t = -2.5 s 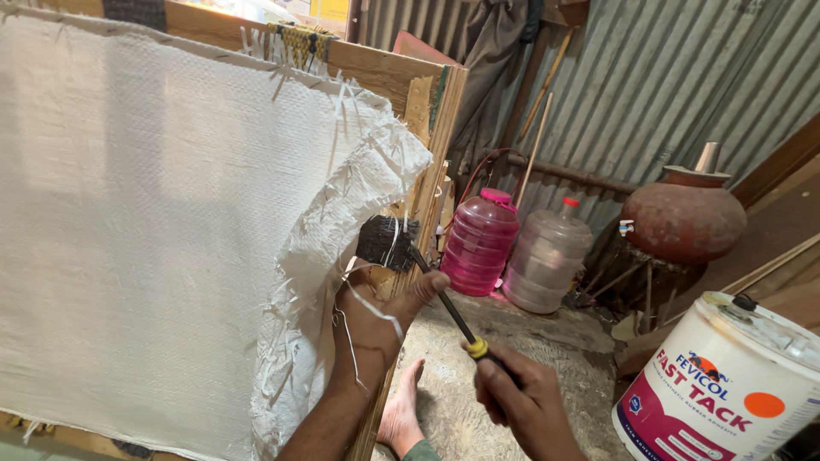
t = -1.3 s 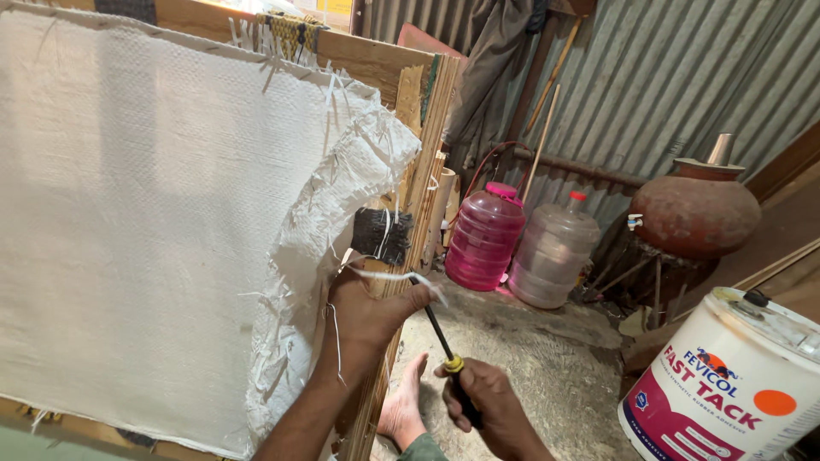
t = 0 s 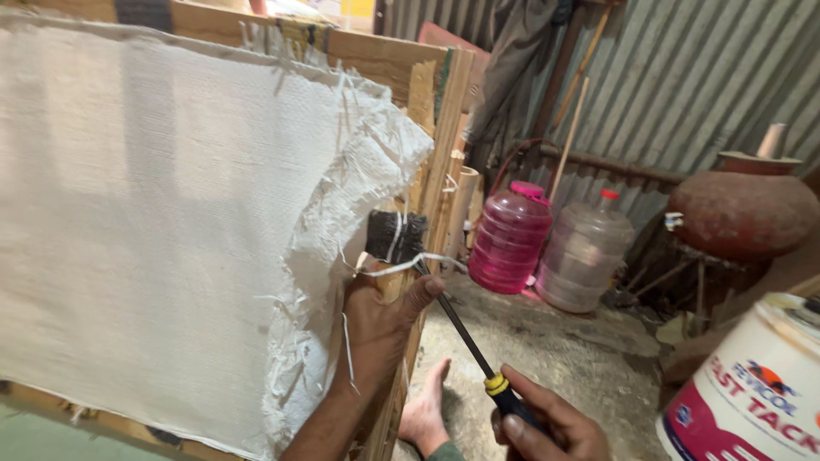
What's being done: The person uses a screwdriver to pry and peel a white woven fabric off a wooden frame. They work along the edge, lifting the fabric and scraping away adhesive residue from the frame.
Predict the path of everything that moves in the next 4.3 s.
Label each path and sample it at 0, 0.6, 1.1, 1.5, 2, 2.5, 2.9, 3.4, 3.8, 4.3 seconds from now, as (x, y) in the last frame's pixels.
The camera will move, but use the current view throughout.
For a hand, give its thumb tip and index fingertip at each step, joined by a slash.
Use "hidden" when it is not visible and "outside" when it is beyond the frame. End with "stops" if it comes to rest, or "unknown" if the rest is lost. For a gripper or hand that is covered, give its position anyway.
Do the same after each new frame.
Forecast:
black and yellow screwdriver: (495, 382) (494, 375) (450, 343) (493, 368) (467, 364) (466, 347) (468, 338) (439, 369) (438, 372) (447, 361)
left hand: (439, 281)/(415, 273) (435, 289)/(417, 276) (421, 273)/(403, 292) (430, 284)/(416, 274) (424, 278)/(411, 263) (429, 284)/(410, 308) (427, 281)/(406, 307) (433, 287)/(409, 290) (440, 309)/(414, 280) (435, 300)/(409, 284)
right hand: (507, 420)/(507, 372) (511, 418)/(514, 374) (465, 374)/(455, 338) (513, 394)/(505, 356) (483, 385)/(468, 353) (476, 357)/(453, 342) (484, 342)/(466, 355) (454, 361)/(433, 412) (462, 369)/(434, 399) (468, 362)/(438, 388)

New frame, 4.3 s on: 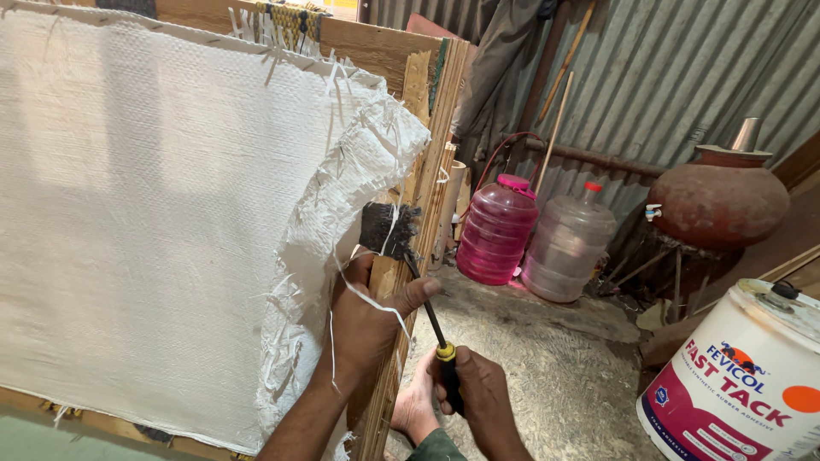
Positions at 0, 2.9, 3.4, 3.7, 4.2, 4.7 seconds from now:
black and yellow screwdriver: (445, 350) hidden hidden (447, 353) (448, 370) (436, 345)
left hand: (436, 286)/(410, 271) (389, 259)/(395, 237) (391, 253)/(393, 238) (381, 259)/(391, 246) (369, 292)/(371, 250) (412, 279)/(413, 281)

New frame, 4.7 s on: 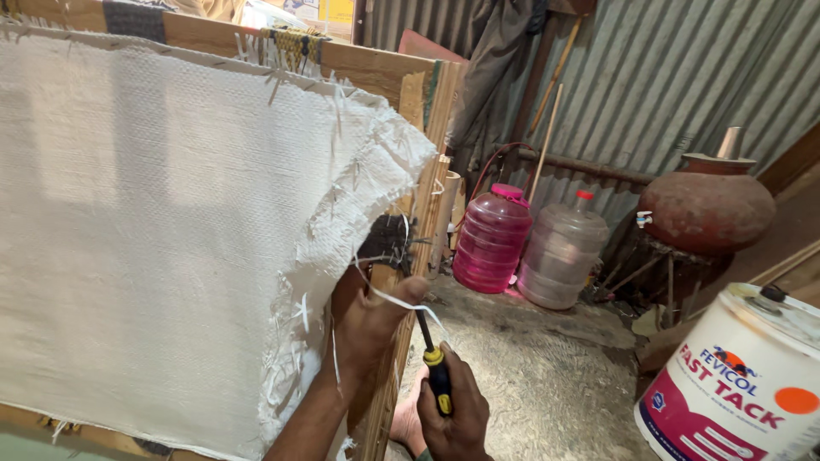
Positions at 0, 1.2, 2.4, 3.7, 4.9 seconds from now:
black and yellow screwdriver: (433, 355) hidden (513, 411) (484, 380) (463, 351)
left hand: (407, 290)/(409, 292) (386, 253)/(386, 236) (410, 264)/(399, 305) (433, 297)/(418, 278) (412, 278)/(415, 279)
right hand: (425, 386)/(447, 350) (437, 358)/(375, 374) (526, 439)/(520, 395) (495, 424)/(500, 371) (475, 374)/(472, 341)

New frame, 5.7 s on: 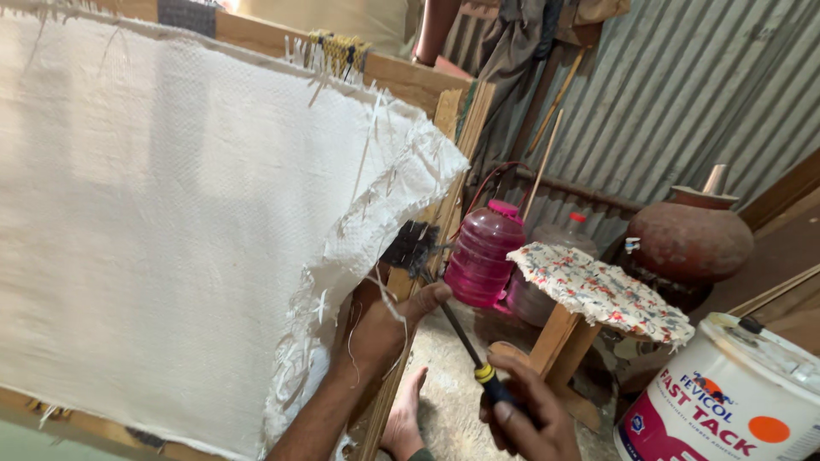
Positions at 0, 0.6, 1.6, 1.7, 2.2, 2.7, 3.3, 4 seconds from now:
left hand: (439, 292)/(439, 317) (438, 277)/(415, 322) (421, 271)/(412, 270) (429, 276)/(420, 290) (428, 263)/(414, 269) (416, 250)/(422, 242) (446, 268)/(434, 296) (440, 264)/(424, 311)
right hand: (502, 403)/(493, 364) (523, 409)/(508, 353) (512, 417)/(506, 355) (507, 413)/(504, 352) (494, 419)/(499, 358) (518, 423)/(516, 367) (502, 416)/(500, 363) (494, 396)/(488, 353)

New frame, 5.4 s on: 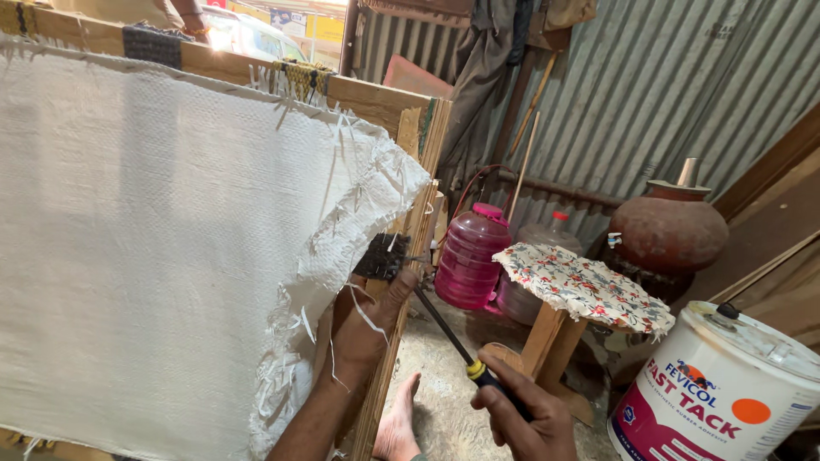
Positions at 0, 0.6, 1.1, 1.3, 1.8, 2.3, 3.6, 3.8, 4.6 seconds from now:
black and yellow screwdriver: (474, 368) (495, 353) (490, 347) (499, 342) (505, 337) (501, 339) (455, 304) (451, 316) (483, 393)
left hand: (407, 276)/(398, 277) (397, 269)/(409, 283) (405, 274)/(410, 261) (420, 273)/(408, 303) (436, 279)/(400, 319) (440, 269)/(416, 295) (421, 251)/(414, 269) (423, 257)/(410, 301) (370, 302)/(368, 261)
right hand: (483, 384)/(483, 346) (507, 382)/(510, 346) (498, 373)/(504, 331) (510, 374)/(511, 325) (517, 370)/(519, 326) (515, 374)/(515, 328) (467, 312)/(444, 305) (464, 322)/(442, 332) (503, 419)/(495, 375)

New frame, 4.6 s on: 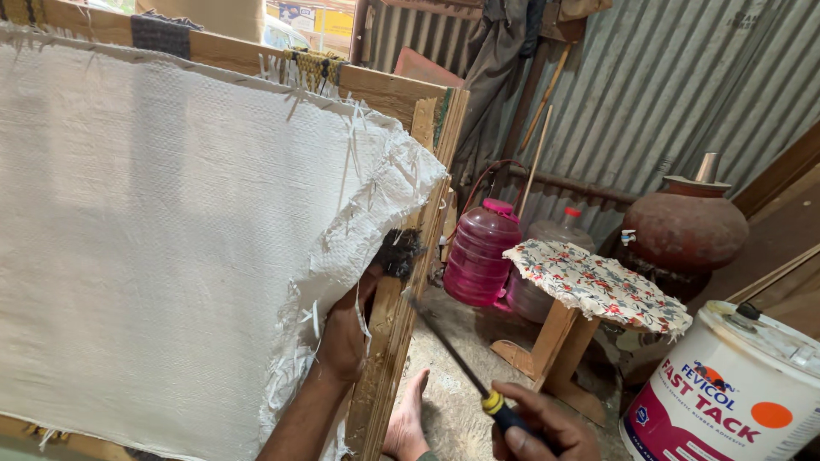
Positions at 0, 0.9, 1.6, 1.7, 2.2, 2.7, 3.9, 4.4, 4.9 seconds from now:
black and yellow screwdriver: (491, 401) (472, 374) (452, 372) (450, 368) (471, 405) hidden (453, 407) (438, 396) (446, 378)
left hand: (375, 305)/(373, 264) (421, 311)/(388, 269) (408, 304)/(386, 276) (409, 301)/(387, 274) (381, 298)/(376, 282) (373, 297)/(372, 276) (399, 281)/(391, 267) (406, 312)/(401, 298) (409, 303)/(421, 305)
right hand: (511, 428)/(503, 382) (491, 403)/(479, 363) (450, 395)/(453, 368) (447, 385)/(456, 358) (455, 428)/(464, 403) (435, 371)/(379, 385) (479, 439)/(455, 402) (461, 424)/(438, 392) (465, 408)/(445, 380)

